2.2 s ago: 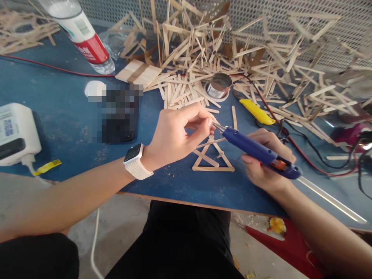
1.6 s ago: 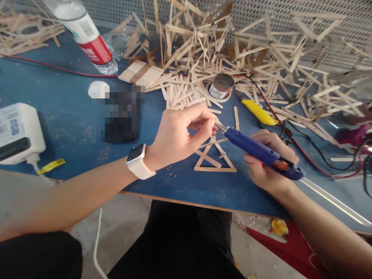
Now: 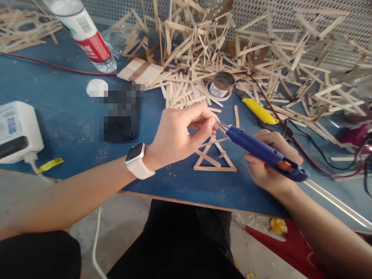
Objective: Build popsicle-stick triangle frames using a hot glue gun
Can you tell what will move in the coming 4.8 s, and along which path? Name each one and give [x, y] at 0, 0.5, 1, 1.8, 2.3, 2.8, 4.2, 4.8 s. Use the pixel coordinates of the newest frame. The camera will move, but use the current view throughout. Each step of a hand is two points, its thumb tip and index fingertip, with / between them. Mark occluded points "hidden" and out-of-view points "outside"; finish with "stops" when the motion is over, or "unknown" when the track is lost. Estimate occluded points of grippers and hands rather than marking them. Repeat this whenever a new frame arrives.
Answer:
right hand: [234, 156]/[250, 152] [235, 155]/[251, 151] [237, 154]/[253, 152] [235, 155]/[253, 154] [233, 157]/[251, 154] [231, 159]/[250, 154] [233, 159]/[253, 154] [243, 154]/[249, 150]

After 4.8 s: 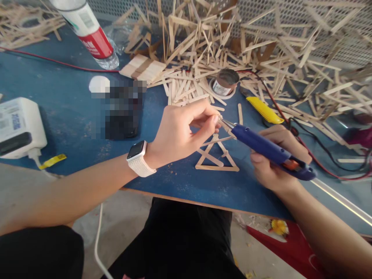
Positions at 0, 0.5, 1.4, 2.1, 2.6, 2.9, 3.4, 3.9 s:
blue hot glue gun: [273, 152] [275, 151] [290, 142] [282, 141] [289, 140] [292, 138] [297, 158] [303, 159]
right hand: [247, 154]/[253, 150] [249, 151]/[255, 149] [268, 152]/[262, 142] [257, 147]/[255, 141] [261, 148]/[260, 141] [266, 143]/[264, 136] [278, 159]/[293, 164] [301, 172]/[337, 175]

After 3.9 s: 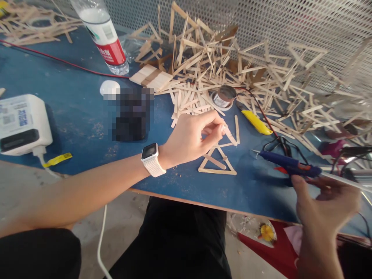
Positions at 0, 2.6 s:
blue hot glue gun: [289, 165] [294, 156]
right hand: [288, 176]/[316, 179] [231, 144]/[240, 123]

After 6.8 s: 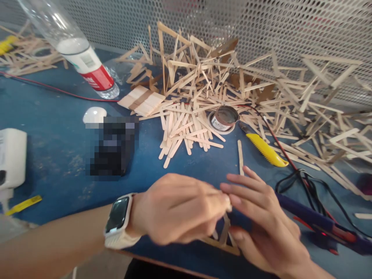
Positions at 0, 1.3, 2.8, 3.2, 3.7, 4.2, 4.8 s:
popsicle-stick triangle frame structure: [222, 228] [219, 207] [220, 210] stops
left hand: [221, 216]/[229, 210] [222, 177]/[226, 178] [221, 176]/[225, 179] [221, 177]/[226, 180] [220, 178]/[226, 180] [221, 178]/[226, 181] [222, 180]/[227, 184]
right hand: [230, 228]/[222, 202] [224, 177]/[228, 172] [228, 180]/[227, 187] [227, 181]/[225, 183] [233, 182]/[225, 184] [232, 179]/[225, 178] [242, 186]/[225, 177]

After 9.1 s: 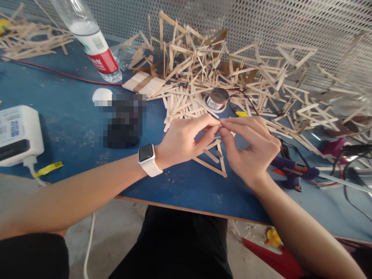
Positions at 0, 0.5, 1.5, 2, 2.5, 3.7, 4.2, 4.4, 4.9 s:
right hand: [220, 130]/[217, 125] [219, 129]/[223, 125] [218, 130]/[226, 128] [219, 128]/[222, 125] [219, 131]/[225, 128] stops

